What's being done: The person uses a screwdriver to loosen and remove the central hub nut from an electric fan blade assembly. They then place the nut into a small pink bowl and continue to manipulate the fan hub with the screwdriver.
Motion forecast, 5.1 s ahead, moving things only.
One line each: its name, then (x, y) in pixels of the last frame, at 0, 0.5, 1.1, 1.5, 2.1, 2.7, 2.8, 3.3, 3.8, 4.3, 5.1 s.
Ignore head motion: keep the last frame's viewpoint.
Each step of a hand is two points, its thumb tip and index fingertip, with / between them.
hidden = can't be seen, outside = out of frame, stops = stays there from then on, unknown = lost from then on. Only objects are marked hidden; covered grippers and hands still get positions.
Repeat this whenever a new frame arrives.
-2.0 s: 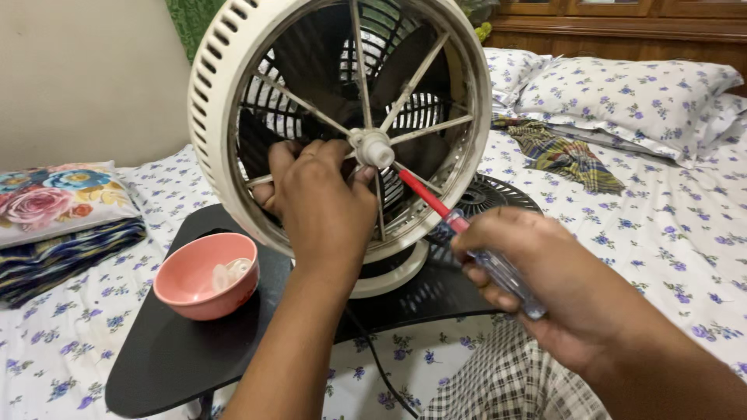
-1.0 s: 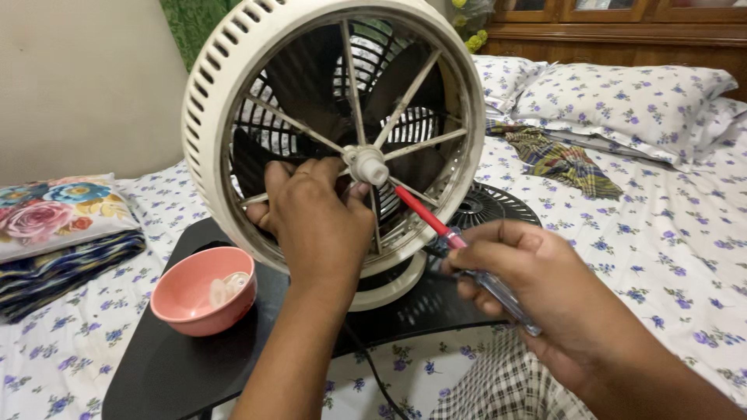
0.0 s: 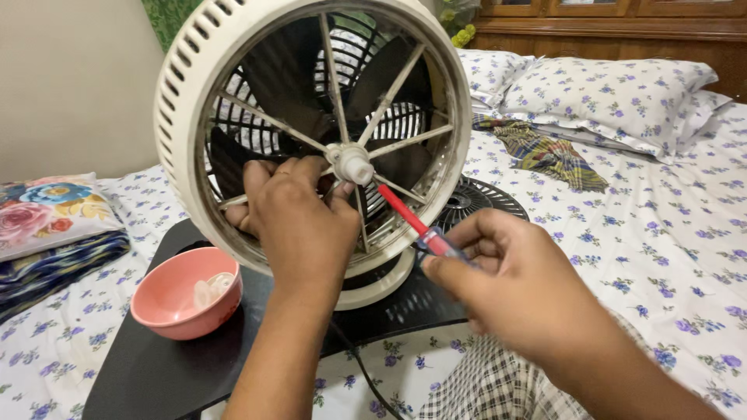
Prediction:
red screwdriver with clear handle: (432, 239) (448, 237) (431, 233) (437, 246) (446, 225) (429, 256) (432, 245) (433, 225) (431, 243) (439, 227) (440, 227)
right hand: (442, 257)/(453, 255) (453, 224)/(430, 251) (436, 258)/(454, 256) (451, 229)/(439, 255) (436, 220)/(439, 247) (438, 230)/(432, 272) (423, 283)/(447, 253) (438, 241)/(439, 254) (457, 243)/(427, 259) (452, 249)/(468, 242) (466, 224)/(461, 234)

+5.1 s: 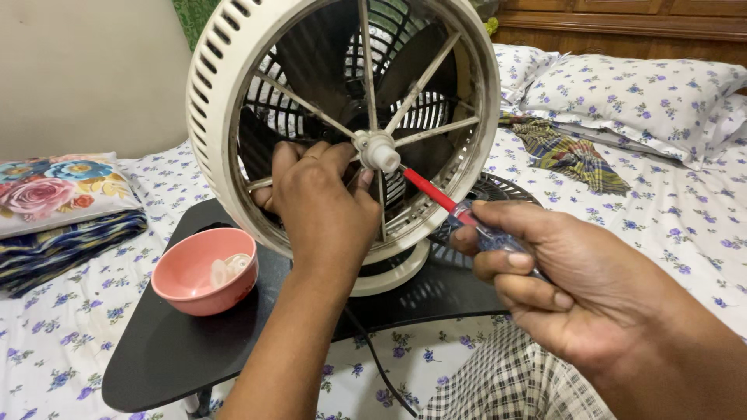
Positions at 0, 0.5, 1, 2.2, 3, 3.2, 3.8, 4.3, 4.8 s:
red screwdriver with clear handle: (465, 217) (461, 220) (597, 185) (350, 265) (359, 212) (382, 157) (441, 145) (430, 130) (416, 168)
small white plastic hub nut: (232, 270) (232, 270) (232, 270) hidden (189, 170) (327, 179) (398, 160) (390, 146) (381, 198)
left hand: (361, 176)/(356, 155) (360, 179)/(355, 159) (359, 187)/(325, 138) (237, 262)/(225, 252) (153, 188)/(154, 174) (298, 194)/(292, 179) (385, 168)/(374, 158) (377, 157)/(365, 150) (297, 218)/(286, 207)
right hand: (491, 215)/(485, 226) (501, 226)/(480, 235) (606, 196)/(591, 191) (340, 285)/(348, 257) (350, 249)/(357, 221) (355, 201)/(359, 175) (405, 168)/(407, 158) (396, 154)/(400, 146) (383, 207)/(389, 197)

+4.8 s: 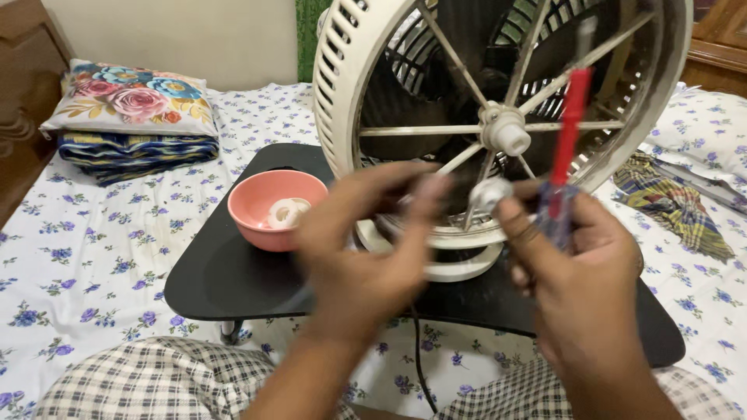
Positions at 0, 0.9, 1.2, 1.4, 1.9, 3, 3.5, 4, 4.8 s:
red screwdriver with clear handle: (560, 175) (449, 219) (484, 192) (538, 189) (627, 169) (619, 149) (614, 144) (602, 146) (611, 139)
small white plastic hub nut: (490, 197) (394, 251) (429, 214) (490, 204) (556, 181) (549, 167) (544, 158) (535, 165) (541, 156)
white flanged plastic collar: (284, 213) (266, 151) (302, 156) (432, 194) (509, 155) (518, 143) (514, 138) stops
left hand: (428, 192)/(416, 177) (268, 174)/(265, 142) (300, 202)/(311, 126) (441, 234)/(437, 149) (511, 180)/(488, 144) (516, 156)/(483, 112) (487, 148)/(460, 148) (481, 142)/(462, 141) (489, 143)/(461, 122)
right hand: (507, 207)/(512, 199) (409, 259)/(413, 227) (455, 218)/(447, 218) (525, 205)/(492, 207) (581, 180)/(573, 185) (564, 168)/(564, 165) (561, 156)/(554, 157) (552, 163)/(541, 163) (557, 152)/(548, 151)

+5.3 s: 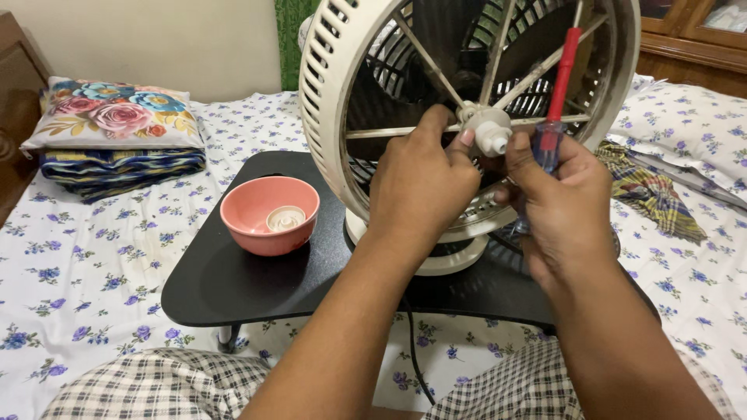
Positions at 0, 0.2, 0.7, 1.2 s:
red screwdriver with clear handle: (552, 123) (551, 119) (585, 148) (592, 146)
small white plastic hub nut: (496, 141) (492, 139) (520, 157) hidden
right hand: (512, 133)/(502, 138) (509, 130)/(502, 135) (543, 151)/(538, 151) (534, 150)/(539, 152)

